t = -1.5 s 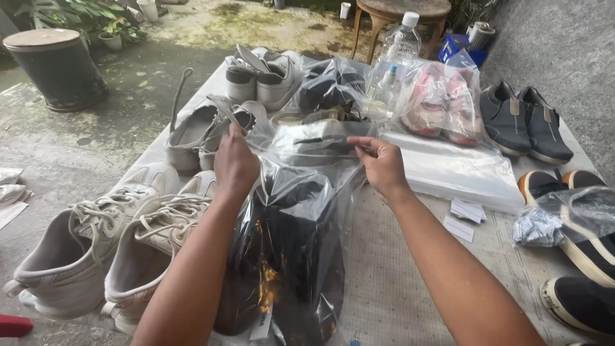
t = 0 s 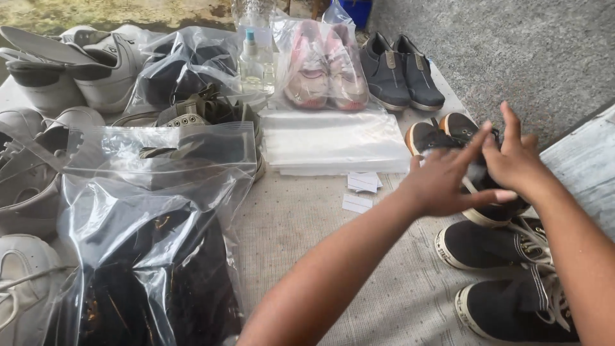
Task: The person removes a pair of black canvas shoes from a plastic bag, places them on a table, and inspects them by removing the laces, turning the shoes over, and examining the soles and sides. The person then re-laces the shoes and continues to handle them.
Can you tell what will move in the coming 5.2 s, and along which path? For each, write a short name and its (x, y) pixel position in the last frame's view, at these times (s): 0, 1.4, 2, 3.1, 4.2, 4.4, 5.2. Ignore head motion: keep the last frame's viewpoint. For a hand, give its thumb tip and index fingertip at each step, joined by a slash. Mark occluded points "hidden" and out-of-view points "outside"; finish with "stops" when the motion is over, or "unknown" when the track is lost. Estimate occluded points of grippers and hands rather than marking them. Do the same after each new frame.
clear zip bag containing black shoes: (149, 264) (149, 264) (149, 264) (149, 264) (160, 288) (155, 302) (427, 102)
black canvas shoe with yellow tongue label: (434, 146) (367, 171) (260, 290) (275, 289) (255, 303) stops
black canvas shoe with cream trim: (476, 149) (423, 162) (320, 264) (346, 273) (341, 256) stops
left hand: (506, 199)/(492, 124) (396, 187)/(313, 125) (283, 270)/(273, 219) (291, 310)/(279, 246) (131, 270)/(84, 207) (118, 302)/(67, 211) (423, 84)/(377, 7)
right hand: (486, 132)/(506, 104) (417, 155)/(469, 91) (307, 276)/(310, 231) (366, 307)/(353, 273) (123, 302)/(134, 219) (121, 296)/(133, 211) (447, 50)/(446, 10)

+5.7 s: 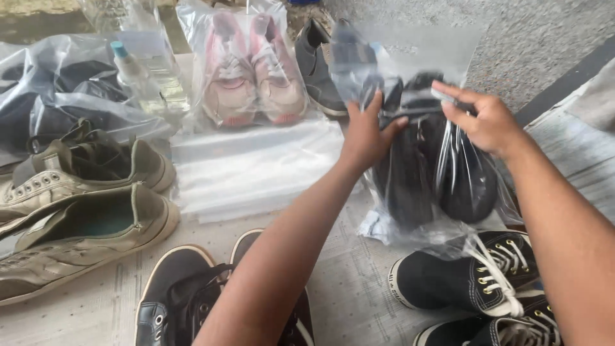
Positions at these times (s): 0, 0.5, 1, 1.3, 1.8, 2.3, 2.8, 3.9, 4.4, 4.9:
clear zip bag containing black shoes: (428, 144) (437, 165) (435, 157) (419, 150) stops
black canvas shoe with yellow tongue label: (178, 312) (178, 312) (178, 312) (178, 312) (178, 312) outside outside outside outside outside
black canvas shoe with cream trim: (279, 308) (279, 308) (279, 308) (279, 308) (279, 308) (279, 308) (294, 342) outside outside outside
black shoelace: (207, 293) (207, 293) (207, 293) (207, 293) (207, 293) (207, 293) (207, 293) (207, 293) (162, 295) (157, 296)
small clear bag of white packets: (382, 227) (382, 227) (382, 227) (382, 227) (388, 238) (355, 198) stops
left hand: (406, 119)/(377, 90) (407, 150)/(385, 117) (412, 150)/(413, 149) (410, 197)/(386, 171) (322, 293)/(297, 283) outside/(275, 310) outside/(214, 309) outside/(222, 324) outside outside
right hand: (443, 107)/(435, 83) (439, 123)/(432, 113) (432, 115)/(439, 99) (422, 197)/(461, 199) (403, 236)/(388, 225) (366, 222)/(372, 176) outside/(289, 285) outside/(236, 266) outside/(229, 335) outside

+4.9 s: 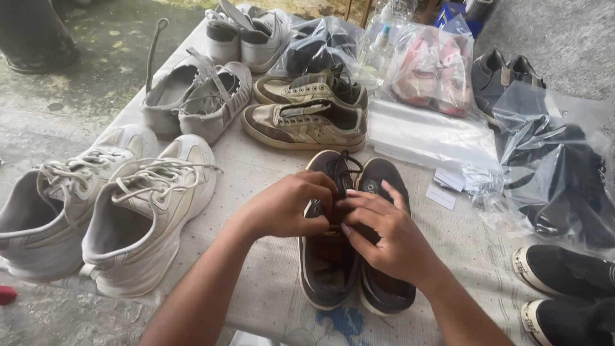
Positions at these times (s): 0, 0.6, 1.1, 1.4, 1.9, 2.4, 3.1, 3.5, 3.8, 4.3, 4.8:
black shoelace: (339, 178) (339, 181) (342, 179) (342, 178) (341, 191) (351, 197) (384, 208) (401, 186) (377, 184) (342, 186) (349, 189)
left hand: (329, 224)/(332, 214) (323, 209)/(313, 209) (325, 208)/(316, 207) (320, 206)/(342, 195) (328, 200)/(328, 207) (295, 191)/(341, 178) (361, 248)/(353, 156) (340, 195)/(348, 167) (330, 181)/(332, 144) (334, 179)/(341, 164) (354, 225)/(349, 190)
right hand: (344, 233)/(343, 228) (331, 255)/(352, 222) (342, 218)/(339, 211) (345, 232)/(333, 214) (354, 220)/(357, 186) (328, 235)/(344, 185) (371, 207)/(356, 209) (420, 178)/(402, 179) (411, 179)/(393, 177) (350, 202)/(352, 182) (360, 198)/(354, 195)

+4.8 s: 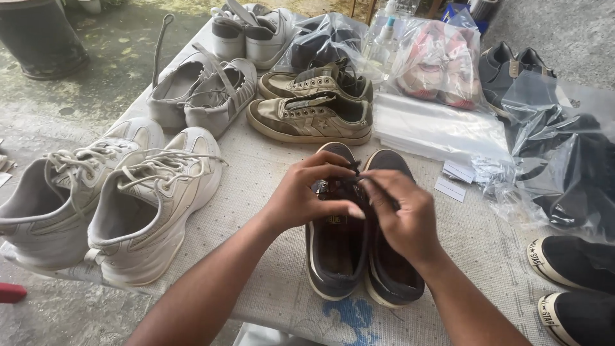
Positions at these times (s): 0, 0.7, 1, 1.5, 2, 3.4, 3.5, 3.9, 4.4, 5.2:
black shoelace: (354, 180) (323, 171) (337, 167) (338, 174) (338, 167) (344, 169) (345, 168) (339, 162) (345, 165) (344, 170)
left hand: (359, 211)/(353, 175) (286, 127)/(278, 128) (335, 167)/(335, 155) (342, 174)/(340, 167) (300, 139)/(302, 140) (329, 174)/(332, 168) (331, 171)/(332, 166) (339, 163)/(338, 160) (341, 163)/(334, 163) (344, 172)/(345, 169)
right hand: (365, 182)/(358, 180) (376, 185)/(375, 159) (371, 182)/(364, 180) (364, 194)/(360, 188) (381, 182)/(380, 178) (378, 184)/(368, 170) (376, 183)/(368, 176) (344, 180)/(345, 165) (353, 168)/(354, 165) (339, 178)/(337, 175)

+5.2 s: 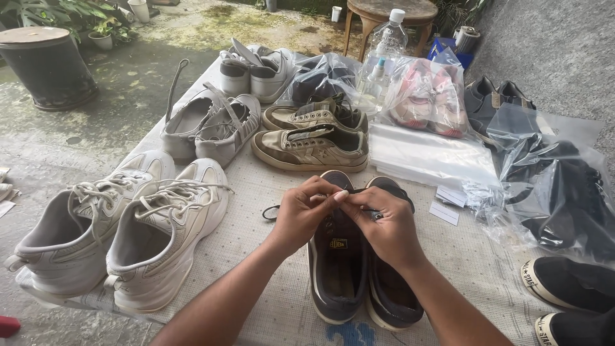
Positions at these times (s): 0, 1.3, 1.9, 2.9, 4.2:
black shoelace: (344, 195) (323, 198) (378, 189) (378, 194) (361, 229)
left hand: (344, 197)/(345, 194) (353, 218)/(356, 217) (332, 196)/(330, 208) (331, 194)/(328, 209) (361, 231)/(340, 232)
right hand: (340, 203)/(339, 200) (359, 220)/(363, 217) (437, 186)/(435, 189) (428, 185)/(427, 194) (373, 227)/(360, 229)

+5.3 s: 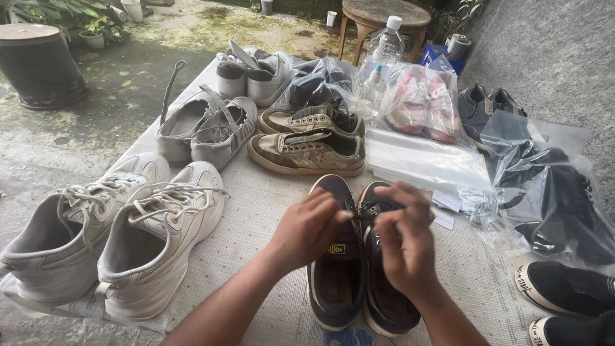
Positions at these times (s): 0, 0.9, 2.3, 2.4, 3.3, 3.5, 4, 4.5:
black shoelace: (361, 217) (361, 212) (347, 165) (351, 161) (335, 208) (344, 233) hidden hidden
left hand: (348, 216)/(331, 224) (361, 225)/(360, 229) (322, 163)/(320, 203) (321, 161)/(313, 197) (310, 170)/(317, 167) (321, 200)/(326, 192) (343, 190)/(346, 186) (384, 201)/(347, 186)
right hand: (379, 222)/(374, 228) (369, 222)/(361, 233) (364, 117)/(341, 136) (382, 106)/(362, 137) (345, 259)/(352, 259) (346, 292)/(345, 271) (397, 262)/(398, 220) (382, 231)/(388, 213)

